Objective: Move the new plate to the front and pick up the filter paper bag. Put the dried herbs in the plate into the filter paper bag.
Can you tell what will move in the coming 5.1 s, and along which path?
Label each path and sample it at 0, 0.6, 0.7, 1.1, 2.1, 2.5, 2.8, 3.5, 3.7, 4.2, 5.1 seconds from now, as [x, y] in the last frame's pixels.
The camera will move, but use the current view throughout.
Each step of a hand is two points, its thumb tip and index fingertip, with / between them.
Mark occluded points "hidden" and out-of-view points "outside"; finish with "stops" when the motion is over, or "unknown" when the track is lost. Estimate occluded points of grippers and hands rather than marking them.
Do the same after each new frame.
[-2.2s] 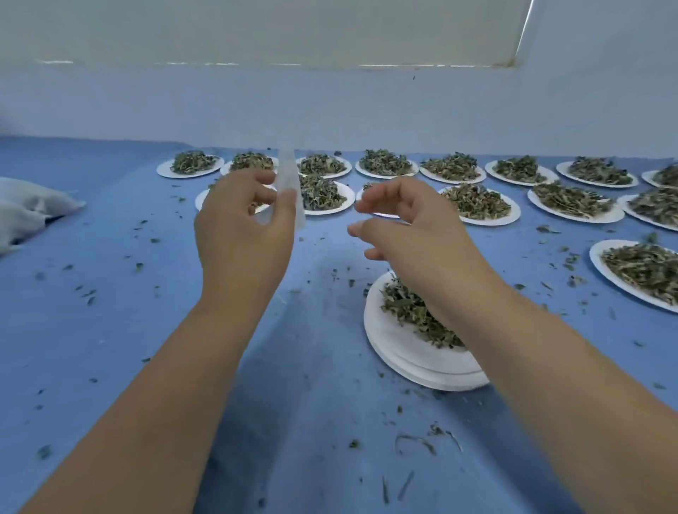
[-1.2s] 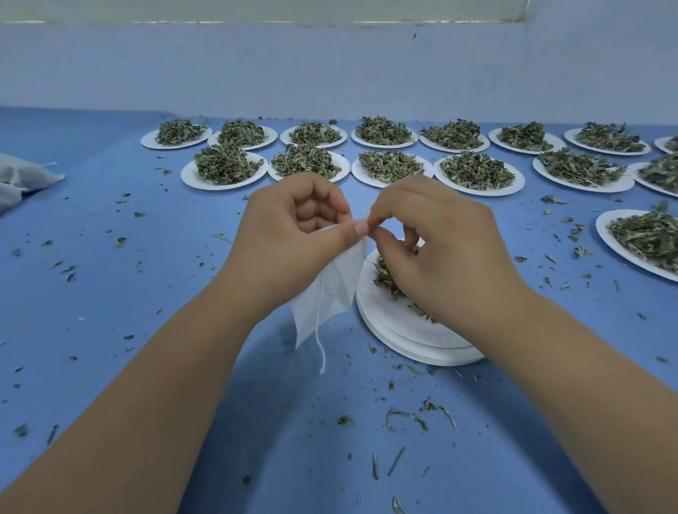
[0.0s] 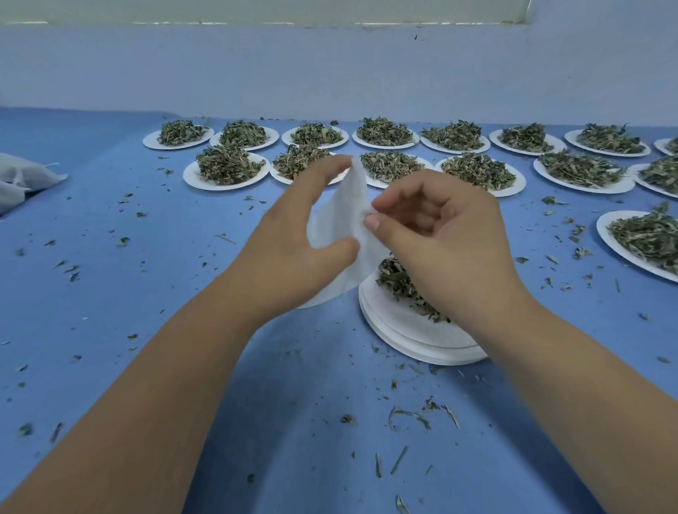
white filter paper bag: [341, 228] [334, 234] [326, 231] [339, 224] [342, 215] [366, 250] [361, 248] [359, 255] [383, 237] [378, 252] [396, 261]
portion of dried herbs: [403, 287] [403, 287] [403, 287] [403, 287] [403, 287] [403, 287] [403, 287] [403, 287] [422, 281] [449, 257] [447, 263]
left hand: [349, 239]/[358, 163] [330, 193]/[347, 178] [330, 191]/[342, 179] [332, 218]/[330, 226] [361, 251]/[356, 184] [361, 270]/[375, 220] [353, 265]/[368, 228] [348, 272]/[357, 246] [367, 253]/[379, 222] [372, 270]/[370, 246] [395, 279]/[391, 257]
right hand: [368, 219]/[377, 208] [385, 209]/[378, 197] [382, 214]/[371, 197] [370, 233]/[350, 215] [384, 258]/[355, 242] [373, 295]/[347, 299] [359, 283]/[344, 292] [420, 283]/[406, 240] [395, 302]/[387, 271] [423, 253]/[418, 230] [406, 270]/[410, 239]

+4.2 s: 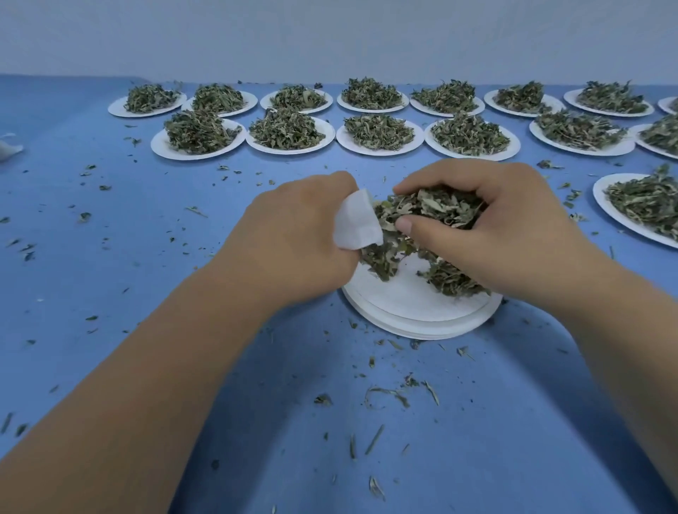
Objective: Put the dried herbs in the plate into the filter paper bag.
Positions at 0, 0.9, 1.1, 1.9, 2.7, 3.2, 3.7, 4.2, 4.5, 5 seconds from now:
white filter paper bag: [356, 221] [375, 231] [378, 236] [384, 239] [379, 237] [369, 236] [385, 243] [388, 244] [393, 241] [383, 216]
portion of dried herbs: [429, 223] [429, 233] [430, 236] [425, 249] [428, 271] [417, 252] [419, 270] [424, 271] [429, 274] [431, 259]
left hand: [351, 241]/[348, 215] [374, 250]/[370, 226] [370, 251]/[367, 228] [371, 256]/[371, 235] [369, 252]/[371, 231] [362, 248]/[366, 229] [374, 257]/[380, 230] [378, 254]/[389, 225] [385, 239]/[430, 148] [403, 232]/[418, 175]
right hand: [403, 220]/[397, 195] [384, 240]/[389, 205] [380, 244]/[383, 199] [399, 234]/[400, 215] [396, 234]/[395, 222] [427, 249]/[400, 228] [405, 248]/[392, 236] [397, 249]/[401, 232] [395, 248]/[392, 195] [416, 213]/[412, 183]

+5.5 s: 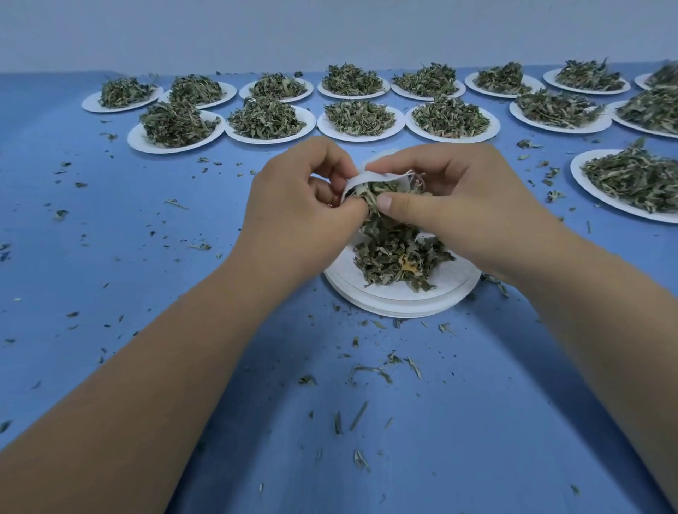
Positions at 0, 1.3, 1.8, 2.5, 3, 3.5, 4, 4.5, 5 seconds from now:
white filter paper bag: [369, 183] [375, 184] [397, 196] [382, 183] [385, 196] [345, 174] [294, 143] [337, 159] [319, 160]
portion of dried herbs: [395, 238] [391, 241] [395, 257] stops
left hand: [363, 195]/[361, 181] [352, 190]/[362, 175] [383, 198]/[385, 183] [351, 180]/[355, 168] [365, 187]/[391, 170] [339, 201]/[345, 155] [281, 181]/[283, 158] [324, 197]/[311, 176] [286, 192]/[291, 149]
right hand: [373, 204]/[365, 172] [367, 213]/[380, 179] [382, 203]/[380, 162] [388, 179]/[384, 155] [373, 190]/[383, 181] [375, 176]/[372, 162] [429, 146]/[427, 136] [352, 188]/[364, 156] [393, 153]/[384, 145]

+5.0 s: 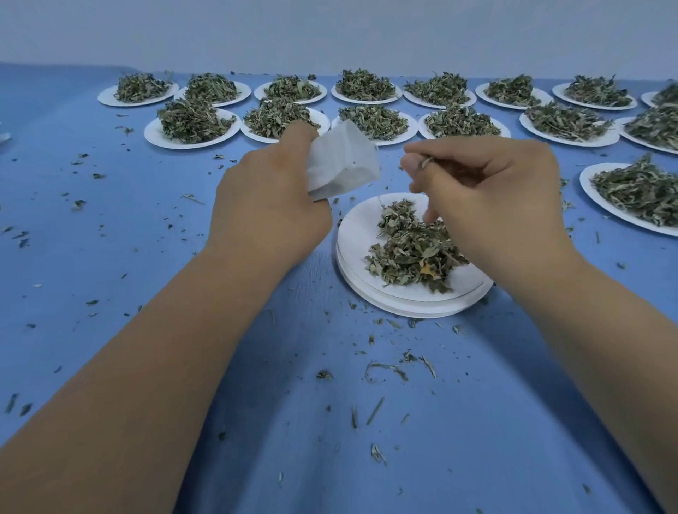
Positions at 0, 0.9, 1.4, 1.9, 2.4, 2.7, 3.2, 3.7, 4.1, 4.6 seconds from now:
white filter paper bag: [340, 161] [286, 137] [320, 171] [348, 194] [383, 212] [383, 214] [388, 220] [391, 214] [382, 218] [383, 220]
portion of dried herbs: [413, 251] [413, 251] [396, 242] [421, 205] [425, 222] [428, 243] [433, 235] [432, 212] [417, 213] [402, 219]
left hand: [306, 191]/[313, 149] [274, 174]/[269, 165] [283, 194]/[287, 182] [303, 208]/[328, 177] [342, 218]/[360, 189] [339, 221]/[356, 196] [341, 220]/[361, 203] [356, 223]/[368, 199] [389, 234]/[369, 212] [395, 232]/[385, 205]
right hand: [416, 156]/[408, 149] [403, 203]/[387, 186] [369, 259]/[366, 208] [396, 204]/[390, 204] [382, 214]/[411, 186] [419, 229]/[402, 186] [419, 266]/[407, 216] [413, 220]/[417, 184] [401, 227]/[401, 206] [399, 213]/[401, 194]

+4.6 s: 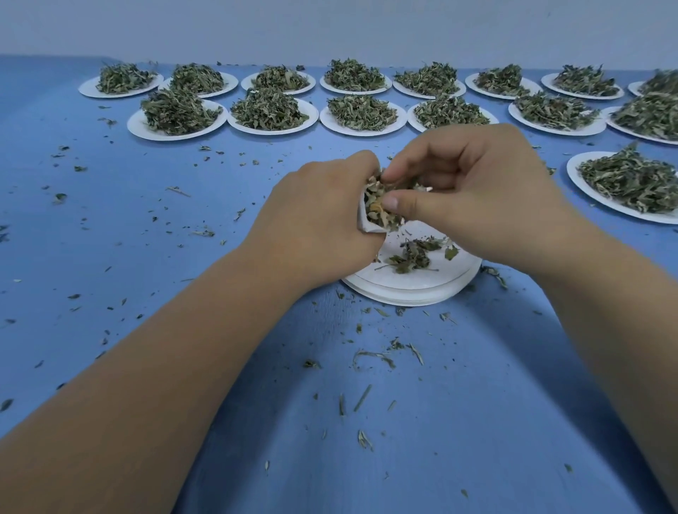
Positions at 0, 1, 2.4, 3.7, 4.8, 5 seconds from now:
white filter paper bag: [370, 209] [399, 167] [392, 172] [409, 197] [378, 190] [393, 202]
portion of dried herbs: [383, 203] [405, 176] [392, 176] hidden [368, 189] [374, 190]
left hand: [382, 221]/[372, 194] [372, 171]/[367, 145] [354, 169]/[351, 162] [392, 204]/[401, 203] [342, 168]/[351, 165] [360, 186]/[371, 177]
right hand: [385, 201]/[386, 181] [400, 164]/[415, 149] [396, 209]/[402, 150] [396, 216]/[386, 156] [421, 252]/[411, 216] [451, 250]/[419, 226]

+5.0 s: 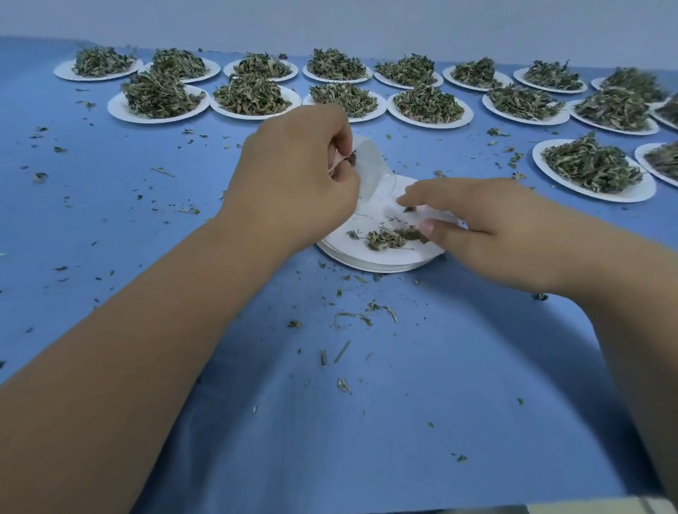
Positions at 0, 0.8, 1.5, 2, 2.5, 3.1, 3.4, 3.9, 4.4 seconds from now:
white filter paper bag: [367, 167] [363, 175] [363, 175] [363, 175] [315, 167] [293, 125] [307, 134] [304, 133] [298, 123]
portion of dried herbs: [351, 160] [347, 174] [347, 174] [347, 174] [334, 170] [312, 118] [328, 142] [318, 135] [310, 128]
left hand: [339, 161]/[349, 152] [368, 228]/[385, 222] [327, 202]/[355, 191] [296, 173]/[323, 146] [309, 183]/[356, 155] [321, 145]/[310, 123] [337, 163]/[326, 119] [326, 161]/[330, 139] [323, 142]/[315, 135]
right hand: [423, 220]/[395, 201] [413, 240]/[394, 231] [356, 243]/[367, 223] [382, 213]/[370, 216] [339, 161]/[342, 153] [322, 116]/[320, 125] [358, 132]/[320, 144] [348, 154]/[325, 175] [363, 117]/[324, 106]

